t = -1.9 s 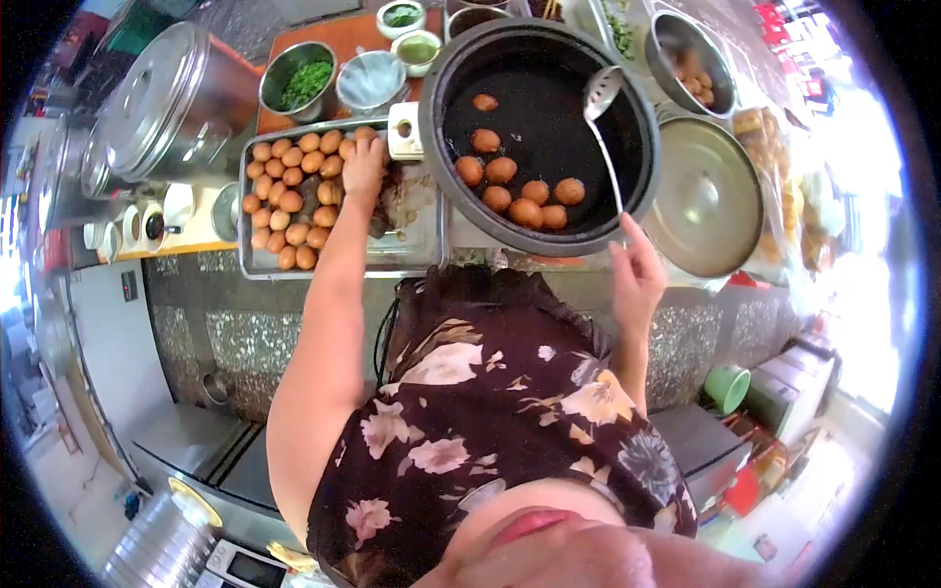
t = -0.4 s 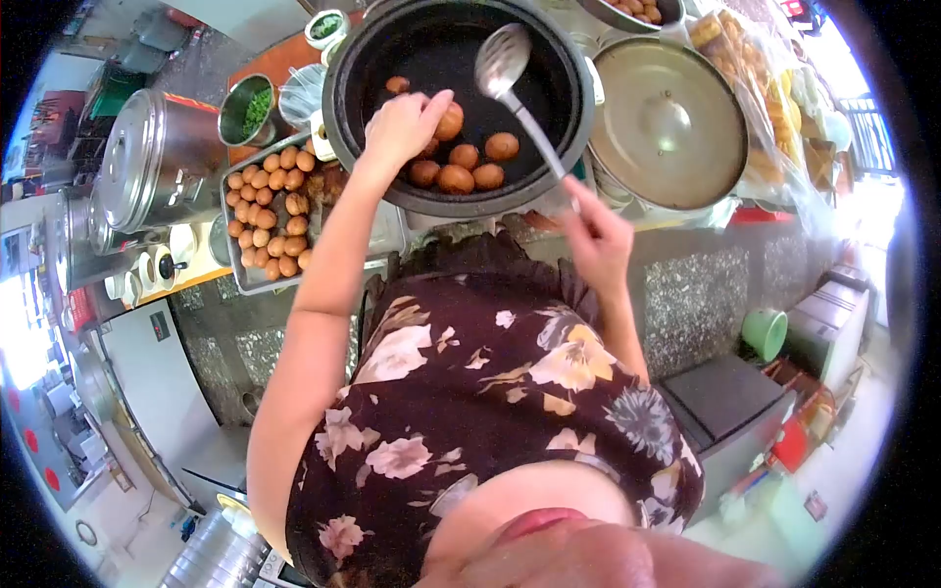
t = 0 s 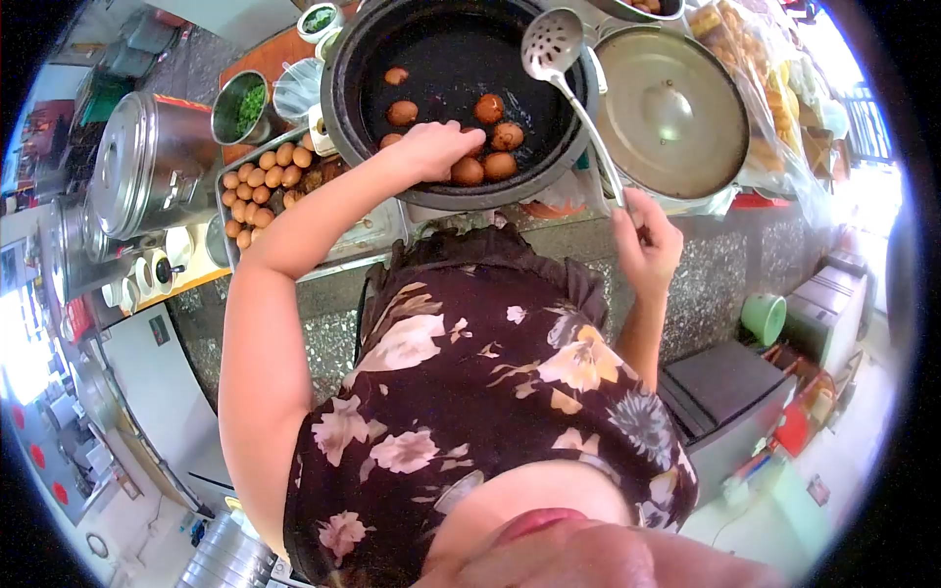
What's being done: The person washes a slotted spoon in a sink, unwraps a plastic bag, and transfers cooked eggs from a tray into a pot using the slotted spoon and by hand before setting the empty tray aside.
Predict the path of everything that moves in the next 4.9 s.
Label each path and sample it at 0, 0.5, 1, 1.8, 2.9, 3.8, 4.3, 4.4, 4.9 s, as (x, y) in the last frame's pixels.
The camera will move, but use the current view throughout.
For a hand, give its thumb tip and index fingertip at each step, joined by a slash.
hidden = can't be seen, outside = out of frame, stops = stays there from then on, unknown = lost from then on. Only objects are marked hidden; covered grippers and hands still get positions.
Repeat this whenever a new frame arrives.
metal slotted spoon: (570, 94) (545, 88) (451, 69) (449, 80) (521, 49) (428, 107) (502, 97) (530, 76) (454, 72)
brown egg: hidden hidden (306, 140) (377, 78) (453, 144) stops
brown egg: hidden hidden hidden hidden (332, 148) (369, 100) (399, 112) (404, 114) (427, 123)
left hand: (450, 168)/(469, 143) (426, 87)/(419, 70) (322, 143)/(320, 136) (339, 77)/(370, 63) (346, 140)/(336, 126) (340, 87)/(367, 69) (448, 94)/(427, 108) (441, 109)/(417, 119) (344, 125)/(331, 129)
right hand: (618, 211)/(628, 185) (581, 200)/(590, 187) (499, 183)/(497, 154) (520, 186)/(518, 158) (557, 168)/(564, 136) (519, 194)/(514, 167) (566, 196)/(567, 170) (579, 177)/(585, 151) (515, 175)/(516, 142)

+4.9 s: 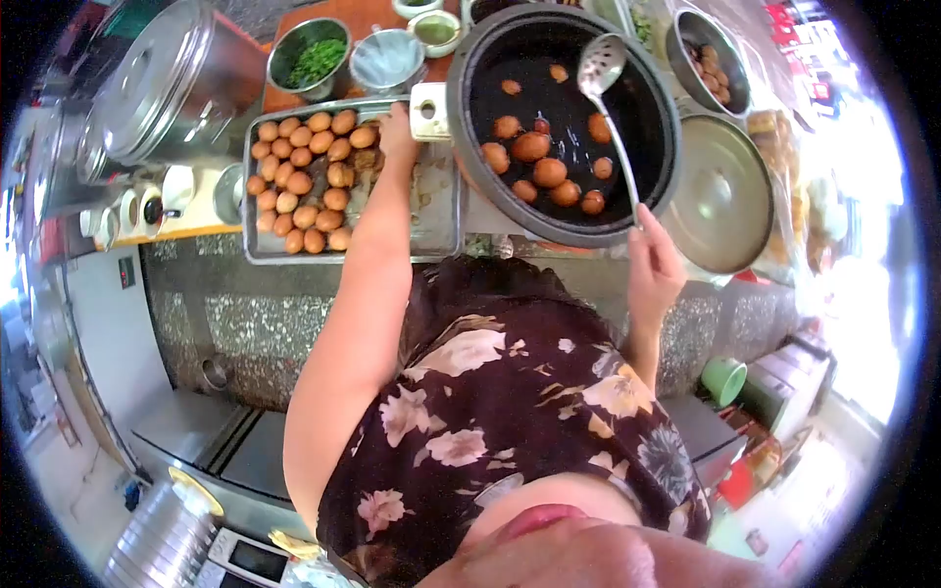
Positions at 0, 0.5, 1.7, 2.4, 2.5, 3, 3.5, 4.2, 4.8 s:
metal slotted spoon: (612, 123) (578, 130) (642, 130) (566, 149) (596, 143) (611, 171) (618, 130) (548, 158) (588, 142)
brown egg: (391, 123) (438, 83) (516, 171) (516, 171) (516, 171) hidden hidden hidden hidden
brown egg: (363, 137) hidden (348, 124) (502, 89) (526, 97) (557, 176) stops
brown egg with split shell: hidden hidden hidden (358, 182) (358, 182) (358, 182) (323, 178) (395, 143) (476, 115)
left hand: (420, 113)/(402, 111) (450, 99)/(435, 64) (372, 127)/(369, 115) (497, 94)/(501, 71) (511, 87)/(528, 82) (573, 96)/(578, 123) (353, 165)/(327, 169) (377, 148)/(387, 124) (441, 98)/(492, 97)
right hand: (634, 232)/(646, 206) (614, 237)/(623, 213) (646, 231)/(656, 208) (602, 246)/(608, 223) (625, 247)/(634, 226) (634, 263)/(641, 244) (634, 232)/(643, 211) (595, 252)/(600, 226) (616, 244)/(618, 219)

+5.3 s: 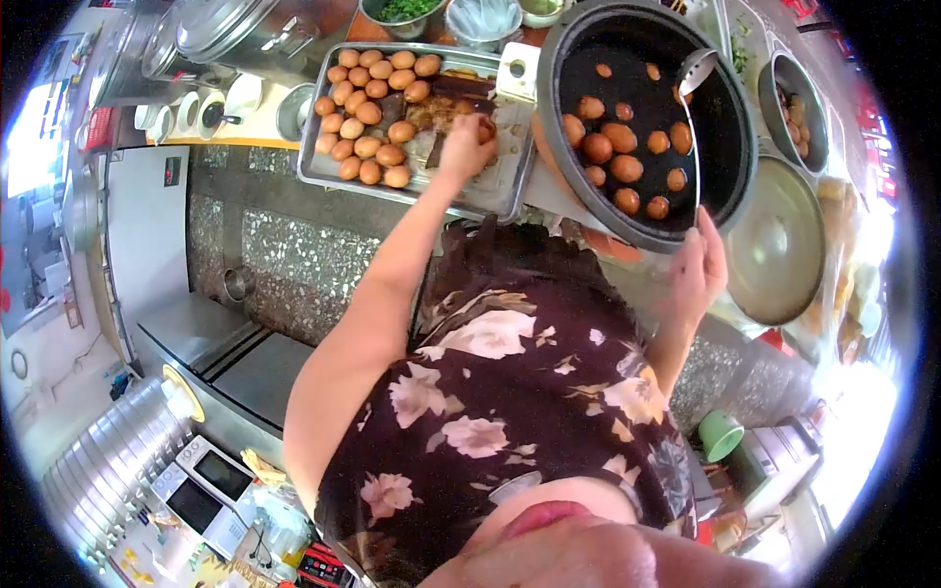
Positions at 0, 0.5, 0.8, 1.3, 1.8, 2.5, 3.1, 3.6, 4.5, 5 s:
metal slotted spoon: (694, 132) (693, 135) (627, 125) (675, 155) (731, 166) (688, 145) (636, 140) (666, 153) (732, 162) (713, 163)
brown egg with split shell: (484, 131) (493, 158) stops
brown egg: (369, 113) (405, 78) (607, 64) (663, 113) (635, 146) hidden hidden hidden hidden hidden
brown egg: hidden hidden (431, 65) (431, 65) (431, 65) (420, 65) (561, 69) (639, 98) (645, 154) hidden
left hand: (494, 143)/(483, 118) (446, 85)/(414, 72) (577, 63)/(582, 44) (634, 75)/(642, 92) (634, 108)/(608, 111) (445, 78)/(439, 53) (546, 78)/(548, 44) (617, 55)/(645, 80) (462, 83)/(460, 67) (441, 93)/(431, 73)
right hand: (692, 233)/(700, 211) (687, 239)/(699, 217) (645, 238)/(655, 213) (676, 262)/(687, 240) (711, 268)/(724, 248) (675, 252)/(689, 230) (647, 255)/(660, 230) (680, 262)/(690, 238) (706, 259)/(721, 241) (694, 262)/(705, 241)

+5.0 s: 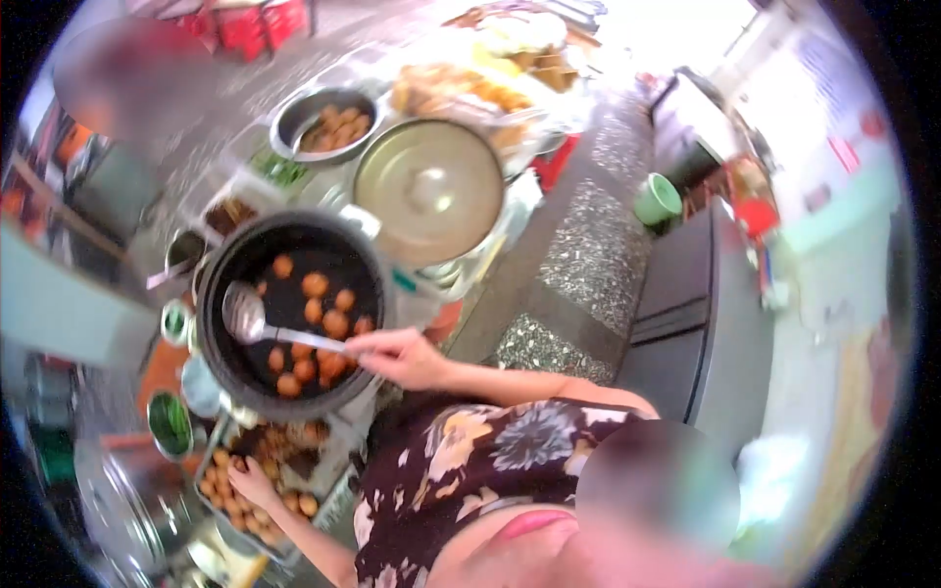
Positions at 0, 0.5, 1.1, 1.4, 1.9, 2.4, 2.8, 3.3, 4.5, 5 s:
metal slotted spoon: (287, 334) (311, 329) (314, 343) (302, 364) (306, 320) (284, 332) (263, 322) (267, 348) (260, 338) (234, 350)
brown egg: (240, 465) (227, 463) (211, 461) (219, 373) (261, 348) hidden hidden hidden hidden hidden
pale brown egg: hidden hidden hidden hidden hidden hidden hidden (270, 504) (251, 369) (227, 371)
brown egg: hidden hidden hidden hidden hidden hidden hidden hidden (235, 514) (251, 504)
left hand: (246, 459)/(230, 456) (266, 414)/(244, 415) (220, 442)/(203, 451) (219, 386)/(205, 361) (244, 343)/(256, 334) (266, 357)/(266, 362) (272, 486)/(256, 484) (281, 489)/(268, 490) (232, 367)/(241, 370) (261, 501)/(249, 492)
right hand: (366, 359)/(350, 346) (392, 364)/(375, 347) (392, 370)/(375, 356) (380, 382)/(362, 371) (387, 356)/(372, 345) (351, 368)/(336, 355) (333, 366)/(320, 346) (341, 379)/(328, 368) (331, 380)/(318, 362) (296, 385)/(283, 368)

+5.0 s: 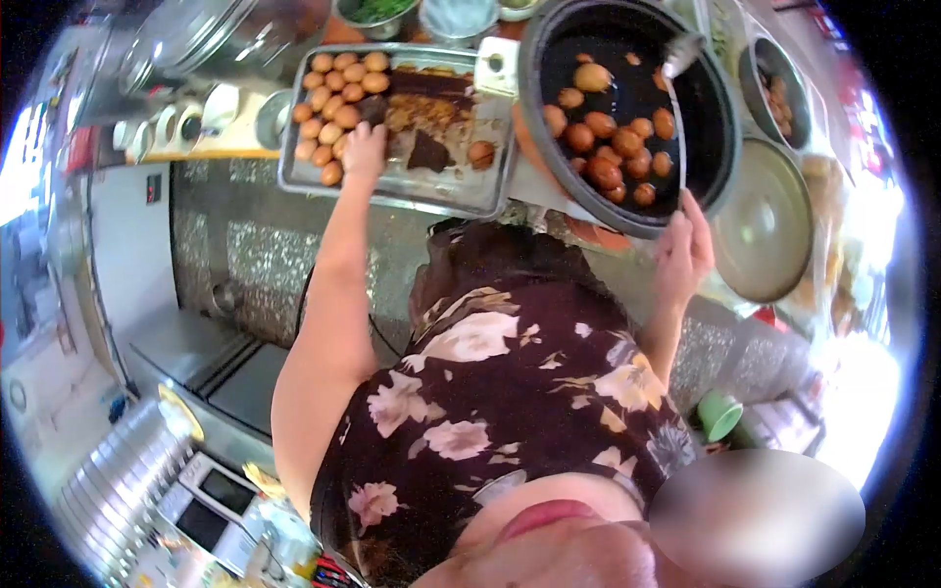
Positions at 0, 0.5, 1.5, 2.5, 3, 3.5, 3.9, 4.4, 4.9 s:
metal slotted spoon: (679, 115) (644, 125) (704, 118) (677, 132) (708, 147) (684, 131) (670, 134) (696, 152) (695, 152)
brown egg: (368, 144) (597, 61) (605, 129) hidden hidden hidden hidden hidden hidden
brown egg: hidden (392, 156) (392, 156) (640, 92) (619, 115) (608, 133) (608, 133) (608, 133) hidden
brown egg: hidden hidden hidden hidden hidden (381, 79) (407, 60) (620, 91) (624, 119)
left hand: (377, 151)/(379, 132) (582, 60)/(586, 42) (467, 72)/(456, 64) (620, 48)/(642, 68) (622, 59)/(620, 76) (392, 87)/(393, 75) (432, 61)/(409, 49) (611, 49)/(637, 78) (630, 96)/(628, 87)
right hand: (677, 217)/(685, 193) (654, 237)/(660, 214) (694, 222)/(704, 199) (675, 242)/(683, 221) (691, 244)/(700, 223) (683, 234)/(692, 213) (666, 239)/(675, 216) (683, 259)/(688, 237) (687, 251)/(693, 230)

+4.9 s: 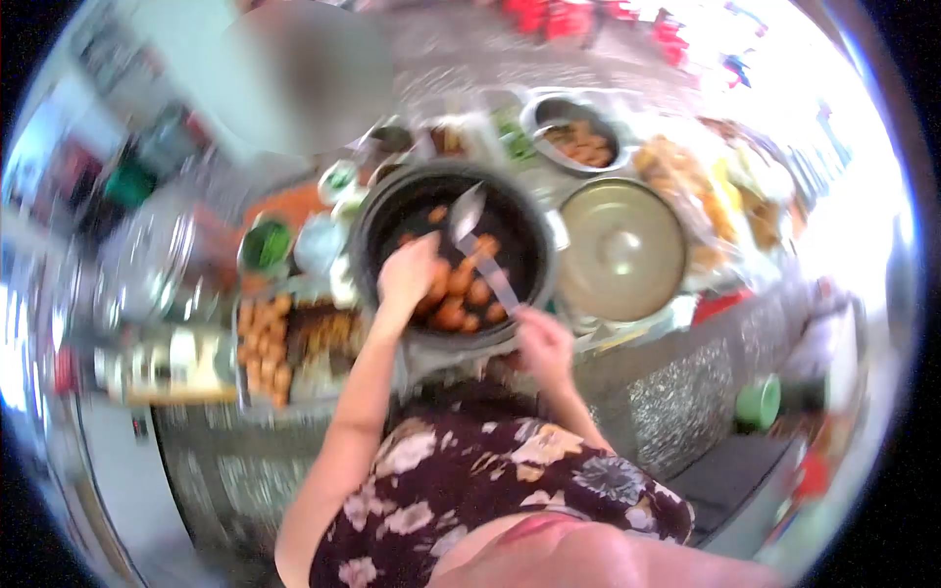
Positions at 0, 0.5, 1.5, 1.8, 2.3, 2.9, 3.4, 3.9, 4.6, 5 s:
metal slotted spoon: (482, 259) (474, 241) (477, 252) (491, 254) (489, 221) (490, 252) (512, 261) (536, 267) (489, 254) (498, 250)
brown egg: hidden (271, 313) (418, 246) (423, 239) (398, 283) hidden hidden hidden hidden hidden
brown egg: hidden hidden hidden hidden hidden (300, 307) (456, 252) (472, 261) hidden hidden
brown egg: hidden hidden hidden hidden hidden hidden hidden hidden (301, 300) (318, 319)
left hand: (428, 253)/(428, 245) (297, 315)/(277, 316) (395, 226)/(426, 231) (415, 221)/(434, 237) (324, 262)/(321, 261) (314, 300)/(308, 297) (435, 229)/(459, 237) (451, 241)/(450, 250) (309, 292)/(285, 286) (327, 319)/(308, 318)
right hand: (523, 330)/(519, 312) (511, 310)/(510, 291) (512, 330)/(509, 310) (520, 332)/(518, 311) (522, 298)/(523, 278) (527, 322)/(523, 305) (549, 339)/(542, 320) (568, 342)/(569, 320) (528, 330)/(527, 309) (532, 323)/(531, 303)

